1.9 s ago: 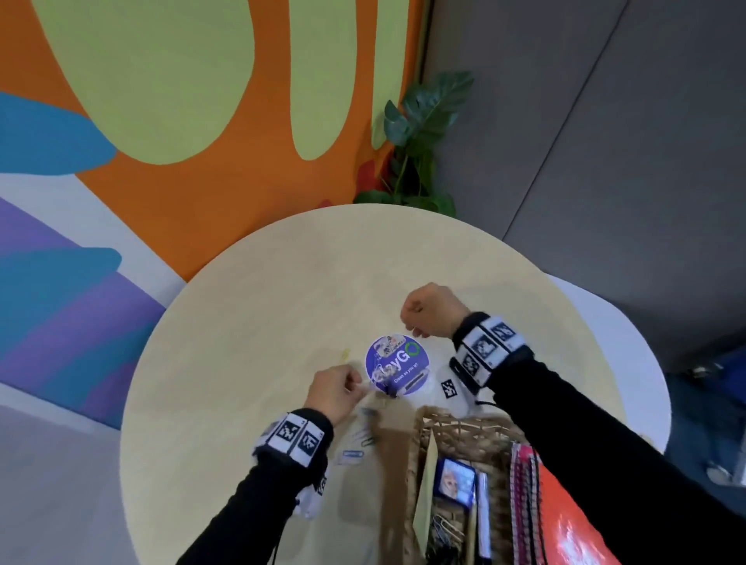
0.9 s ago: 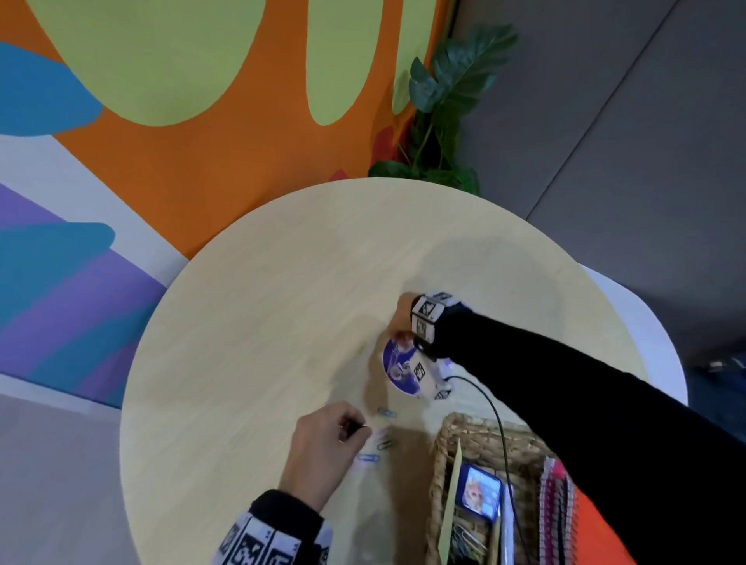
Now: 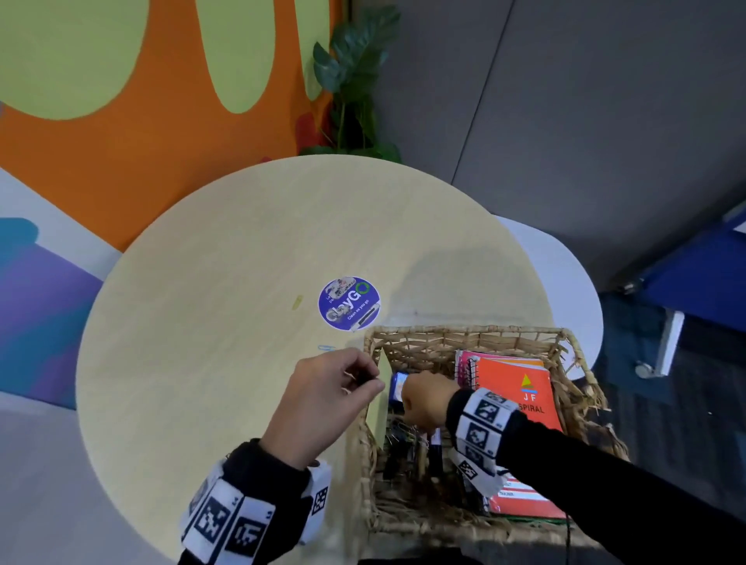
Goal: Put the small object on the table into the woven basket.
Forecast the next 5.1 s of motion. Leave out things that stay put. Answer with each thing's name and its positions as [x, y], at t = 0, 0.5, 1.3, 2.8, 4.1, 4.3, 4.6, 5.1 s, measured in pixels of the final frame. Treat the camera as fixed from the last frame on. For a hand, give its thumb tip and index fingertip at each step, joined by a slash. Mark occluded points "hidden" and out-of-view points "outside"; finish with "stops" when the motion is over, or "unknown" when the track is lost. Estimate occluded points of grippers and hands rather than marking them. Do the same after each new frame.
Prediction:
left hand: [382, 383]/[381, 380] [418, 414]/[409, 421] [423, 378]/[419, 377] [239, 305]/[236, 310] [413, 407]/[415, 407] [430, 392]/[431, 404] [418, 413]/[409, 403] [319, 351]/[321, 355]
right hand: [408, 412]/[416, 416] [439, 383]/[453, 397] [463, 352]/[464, 361] [323, 351]/[326, 323] [448, 388]/[441, 389] [479, 393]/[474, 394] [493, 403]/[492, 411] [438, 356]/[430, 361]

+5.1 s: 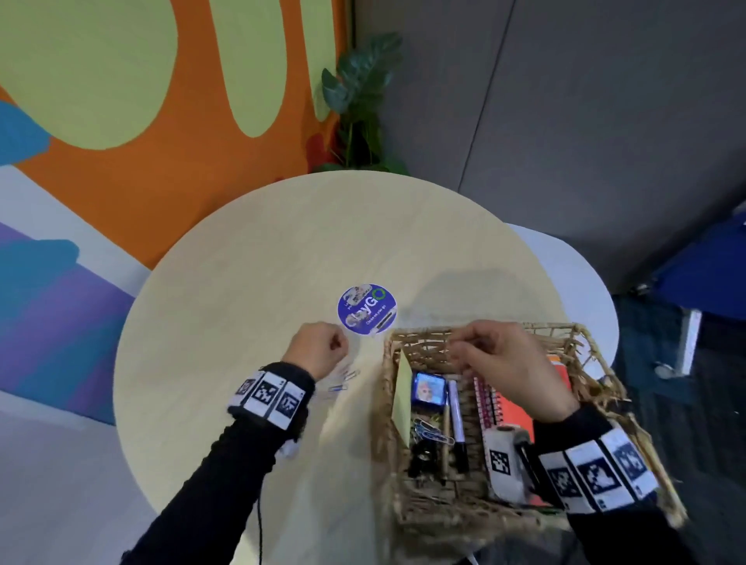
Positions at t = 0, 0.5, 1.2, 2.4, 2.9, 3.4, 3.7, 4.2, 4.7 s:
pink paper clip: [346, 369] [346, 369] [346, 369] [346, 369] [346, 369] hidden hidden hidden [276, 377]
left hand: [342, 352]/[344, 356] [331, 398]/[326, 396] [289, 405]/[287, 403] [391, 376]/[393, 378] [437, 409]/[435, 409] [430, 326]/[426, 332] [341, 361]/[340, 363] [312, 366]/[306, 374] [275, 376]/[264, 385]
right hand: [457, 349]/[450, 353] [330, 331]/[323, 337] [343, 366]/[345, 364] [424, 418]/[424, 406] [489, 392]/[485, 394] [489, 412]/[489, 418] [443, 356]/[438, 363] [333, 346]/[341, 335] [337, 372]/[344, 363]

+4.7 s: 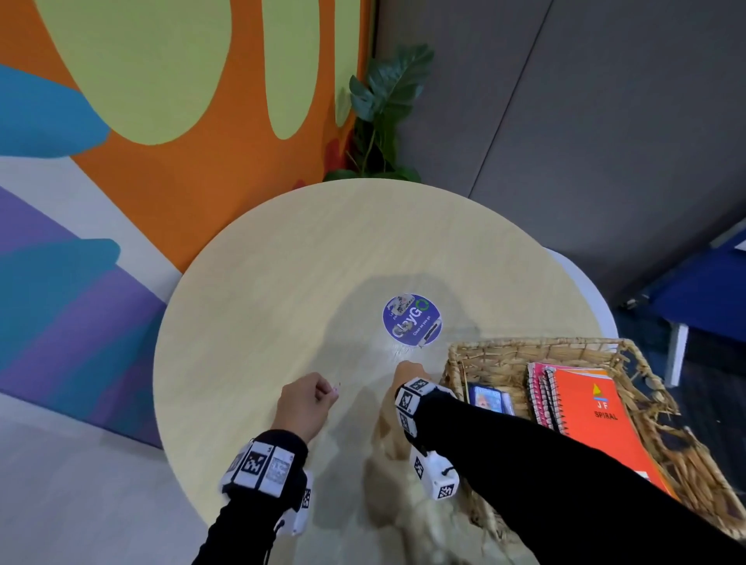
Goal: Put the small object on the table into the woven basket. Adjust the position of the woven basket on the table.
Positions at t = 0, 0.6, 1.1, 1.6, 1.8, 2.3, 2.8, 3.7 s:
woven basket: [577, 437] [577, 437] [577, 437] [577, 437] [577, 437] [577, 437] [459, 361] [279, 244]
left hand: [338, 389]/[331, 398] [405, 387]/[398, 391] [498, 397]/[503, 396] [506, 457]/[501, 441] [503, 438]/[489, 430] [490, 386]/[446, 354] unknown
right hand: [396, 384]/[398, 375] [498, 377]/[491, 383] [492, 432]/[488, 419] [633, 414]/[625, 409] [649, 432]/[639, 427] [733, 475]/[728, 466] unknown

